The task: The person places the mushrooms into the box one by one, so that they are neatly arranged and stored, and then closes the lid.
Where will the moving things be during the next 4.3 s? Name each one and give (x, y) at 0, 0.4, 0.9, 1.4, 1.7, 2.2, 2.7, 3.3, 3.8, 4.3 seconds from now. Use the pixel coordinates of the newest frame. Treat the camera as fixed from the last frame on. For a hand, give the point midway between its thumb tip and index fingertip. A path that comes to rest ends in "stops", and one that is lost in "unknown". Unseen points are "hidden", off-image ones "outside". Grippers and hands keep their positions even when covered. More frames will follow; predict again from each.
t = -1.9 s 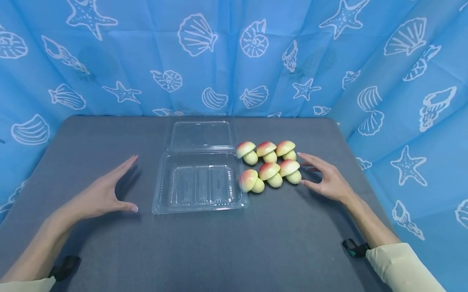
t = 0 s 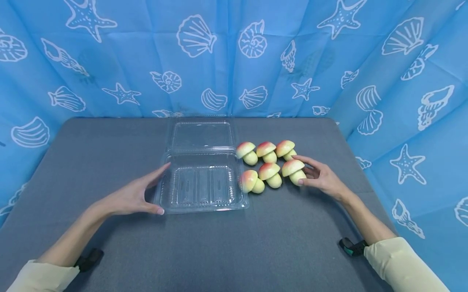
yellow and red toy mushroom: (295, 171) (295, 168) (291, 162) (278, 160) (268, 159) (248, 159) (233, 158) (213, 162) (202, 166) (192, 170)
right hand: (301, 169) (301, 165) (298, 159) (284, 157) (273, 158) (253, 157) (239, 156) (218, 159) (206, 164) (195, 168)

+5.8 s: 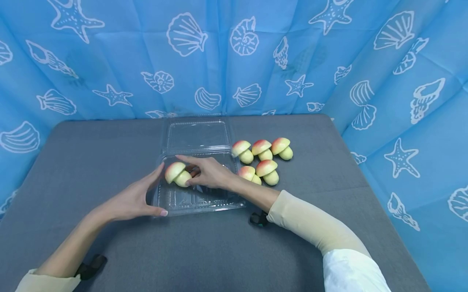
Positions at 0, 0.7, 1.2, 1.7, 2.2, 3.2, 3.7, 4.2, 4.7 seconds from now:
right hand: (185, 170) (196, 165) (209, 160) (229, 156) (249, 154) (276, 159) (278, 167) (275, 171) (273, 173)

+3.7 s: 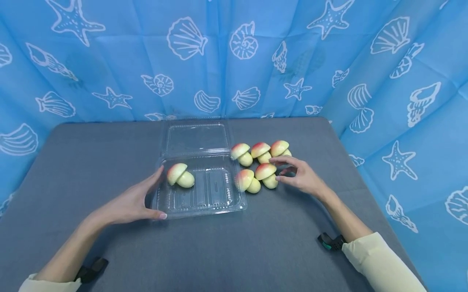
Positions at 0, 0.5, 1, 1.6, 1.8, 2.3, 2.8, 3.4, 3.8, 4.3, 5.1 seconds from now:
yellow and red toy mushroom: (267, 175) (267, 176) (265, 174) (266, 173) (268, 170) (266, 166) (256, 161) (241, 164) (228, 164) (216, 167) (203, 168)
right hand: (277, 170) (274, 173) (272, 175) (274, 173) (276, 171) (274, 166) (264, 161) (247, 163) (235, 164) (224, 167) (211, 168)

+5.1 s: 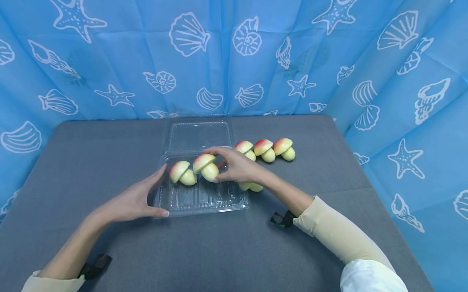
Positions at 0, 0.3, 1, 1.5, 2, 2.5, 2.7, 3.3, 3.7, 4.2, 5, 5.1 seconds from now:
right hand: (214, 166) (208, 168) (208, 168) (207, 170) (210, 170) (220, 163) (224, 159) (235, 156) (248, 159) (261, 165) (260, 179) (259, 180)

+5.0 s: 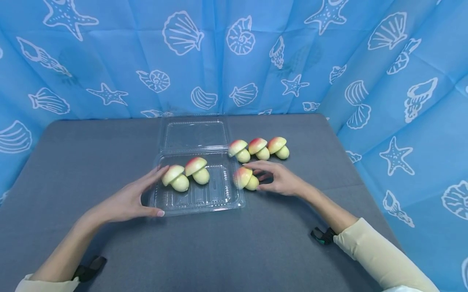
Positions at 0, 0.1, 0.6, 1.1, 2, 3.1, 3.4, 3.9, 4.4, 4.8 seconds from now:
yellow and red toy mushroom: (246, 178) (246, 178) (245, 178) (248, 178) (248, 161) (226, 160) (222, 163) (221, 164) stops
right hand: (254, 178) (253, 179) (252, 179) (254, 177) (257, 162) (234, 161) (229, 164) (227, 166) stops

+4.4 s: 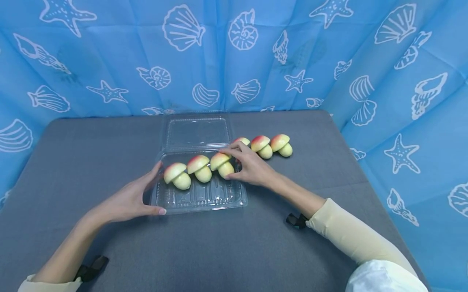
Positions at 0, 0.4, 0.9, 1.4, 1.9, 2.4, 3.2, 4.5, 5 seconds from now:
right hand: (227, 165) (227, 164) (229, 164) (238, 159) (258, 151) (272, 146) (284, 144) (287, 140) (291, 137)

